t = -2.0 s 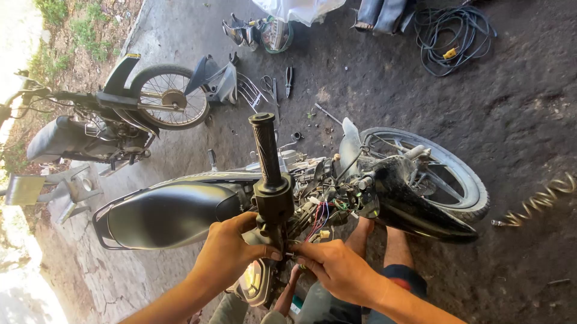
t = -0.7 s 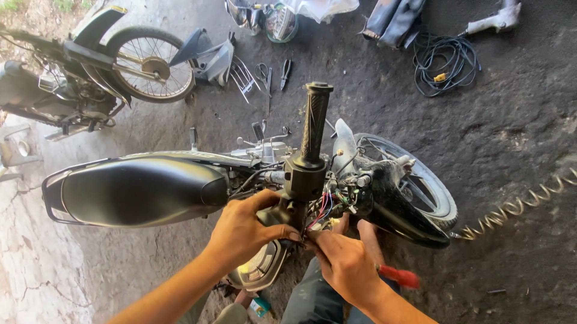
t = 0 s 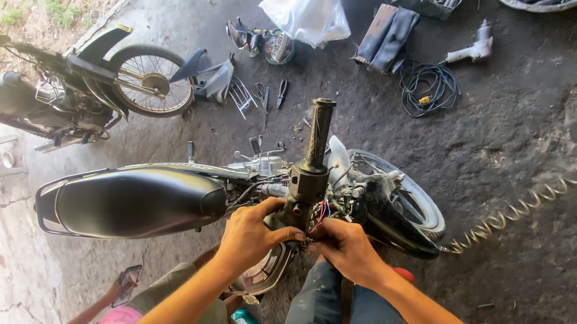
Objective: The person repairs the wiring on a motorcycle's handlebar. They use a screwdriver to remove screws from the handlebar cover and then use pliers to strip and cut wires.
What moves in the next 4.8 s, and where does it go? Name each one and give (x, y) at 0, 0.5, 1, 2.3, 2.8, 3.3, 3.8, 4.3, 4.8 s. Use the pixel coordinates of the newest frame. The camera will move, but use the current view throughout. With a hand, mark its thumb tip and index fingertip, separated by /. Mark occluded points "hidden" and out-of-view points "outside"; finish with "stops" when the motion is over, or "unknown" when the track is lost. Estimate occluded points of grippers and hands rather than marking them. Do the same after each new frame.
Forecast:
red-handled screwdriver: (389, 269) (384, 274) hidden (337, 245) (362, 248) (367, 251) (359, 246) stops
left hand: (301, 236)/(287, 204) (302, 236)/(286, 207) (299, 233)/(285, 206) (349, 272)/(347, 266) (379, 256)/(382, 248) (312, 225)/(304, 210) (303, 222)/(292, 205) stops
right hand: (311, 247)/(315, 239) (310, 245)/(313, 240) (310, 234)/(307, 239) (324, 208)/(314, 214) (370, 232)/(372, 221) (374, 260)/(377, 249) (376, 251)/(375, 249) (369, 250)/(368, 251) (365, 255)/(366, 250)

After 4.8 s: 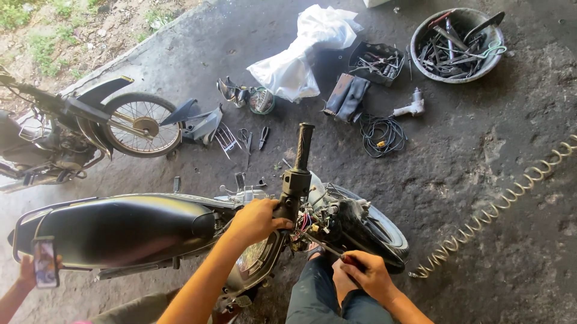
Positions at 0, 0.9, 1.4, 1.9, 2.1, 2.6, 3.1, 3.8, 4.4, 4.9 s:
red-handled screwdriver: (339, 255) (340, 255) (339, 260) (336, 262) (333, 263) (331, 260) (331, 260) (327, 263) (329, 254) (322, 256)
right hand: (344, 263)/(344, 258) (347, 260)/(346, 261) (348, 264)/(347, 251) (353, 262)/(350, 254) (346, 262)/(341, 262) (336, 272)/(338, 258) (339, 272)/(338, 259) (335, 271)/(331, 269) (329, 257)/(331, 257) (330, 248)/(336, 260)

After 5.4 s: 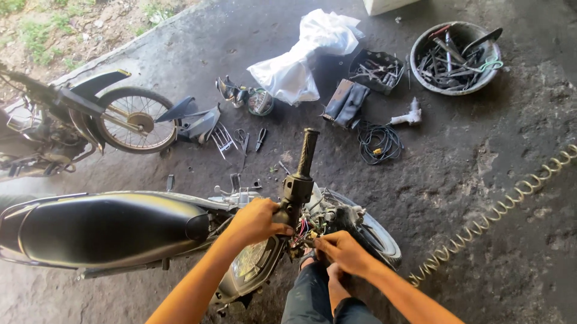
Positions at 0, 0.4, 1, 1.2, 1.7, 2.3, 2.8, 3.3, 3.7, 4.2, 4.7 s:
red-handled screwdriver: (323, 254) (322, 256) (329, 267) (332, 270) (340, 260) (345, 254) (341, 255) (340, 257) (339, 255) (360, 260) (354, 238)
motorcycle handlebar with speedometer cover: (255, 259) (255, 259) (255, 259) (255, 259) (255, 259) (274, 255) (268, 254) (265, 255) (264, 257) (262, 257) (280, 246)
left hand: (292, 231)/(282, 221) (293, 233)/(282, 219) (308, 247)/(302, 238) (353, 296)/(342, 289) (360, 276)/(361, 270) (299, 226)/(282, 217) (290, 226)/(278, 216) (293, 227)/(282, 218) (292, 228)/(282, 219) (227, 227)/(226, 227) (248, 283)/(252, 291)
right hand: (315, 244)/(321, 257) (312, 248)/(314, 262) (314, 237)/(312, 249) (320, 230)/(318, 244) (362, 260)/(357, 254) (354, 264)/(355, 248) (351, 263)/(350, 258) (345, 263)/(347, 251) (349, 262)/(347, 257) (367, 271)/(366, 270) (358, 248)/(360, 244)

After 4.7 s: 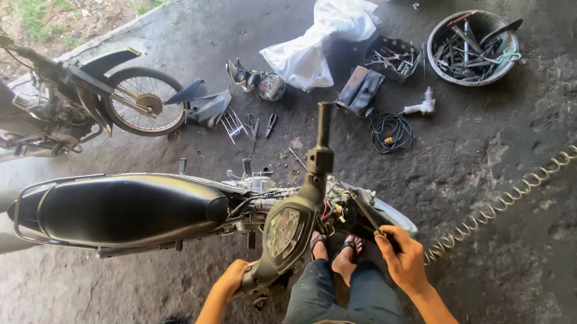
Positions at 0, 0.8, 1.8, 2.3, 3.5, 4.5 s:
red-handled screwdriver: (375, 226) (386, 265) (313, 244) (313, 249) (315, 278) (357, 287)
motorcycle handlebar with speedometer cover: (288, 232) (280, 204) (284, 212) (288, 214) (279, 228) (288, 239)
left hand: (257, 267)/(261, 274) (263, 282)/(266, 276) (291, 285)/(278, 260) (292, 287)/(272, 264) (294, 293)/(266, 276) (323, 235)/(325, 209)
right hand: (380, 236)/(381, 232) (392, 278)/(392, 275) (293, 267)/(309, 235) (294, 269)/(308, 238) (298, 288)/(304, 272) (362, 305)/(360, 273)

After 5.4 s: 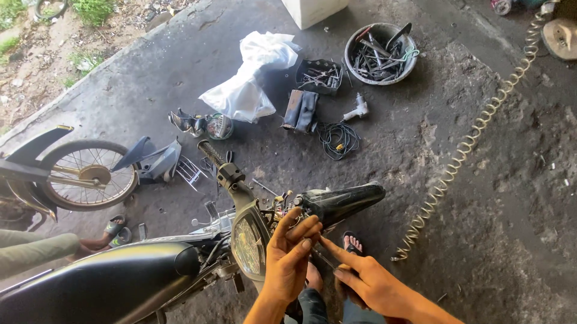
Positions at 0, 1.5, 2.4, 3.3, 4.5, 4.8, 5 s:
red-handled screwdriver: (335, 269) (378, 258) (364, 247) (347, 240) (342, 246) stops
motorcycle handlebar with speedometer cover: (251, 243) (258, 226) (255, 229) (253, 236) stops
left hand: (309, 243)/(298, 210) (281, 273)/(250, 241) (280, 277)/(232, 244) (277, 281)/(228, 251) stops
right hand: (337, 272)/(323, 238) (323, 271)/(297, 253) (318, 271)/(291, 261) (308, 268)/(307, 257) (309, 272)/(311, 258) (310, 272)/(306, 262) (310, 269)/(308, 258)

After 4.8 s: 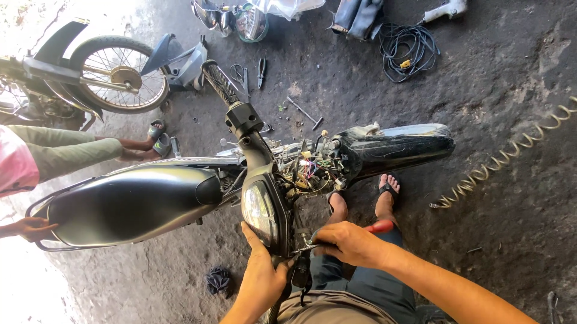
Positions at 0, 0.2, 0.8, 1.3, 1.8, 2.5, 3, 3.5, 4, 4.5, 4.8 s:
red-handled screwdriver: (359, 232) (359, 230) (356, 233) (352, 232) (349, 231) (341, 231) (339, 237) stops
left hand: (287, 259)/(237, 224) (288, 260)/(237, 223) (284, 258)/(233, 222) (284, 256)/(233, 219) (280, 252)/(245, 222) (317, 247)/(319, 242) (271, 259)/(252, 234) (284, 268)/(273, 251) stops
right hand: (320, 254)/(317, 243) (320, 252)/(320, 240) (318, 252)/(317, 244) (311, 246)/(316, 239) (306, 233)/(306, 222) (352, 232)/(349, 206) (355, 238)/(351, 221) (354, 247)/(354, 230) (353, 244)/(354, 233) (353, 239)/(354, 229) (354, 250)/(354, 234)

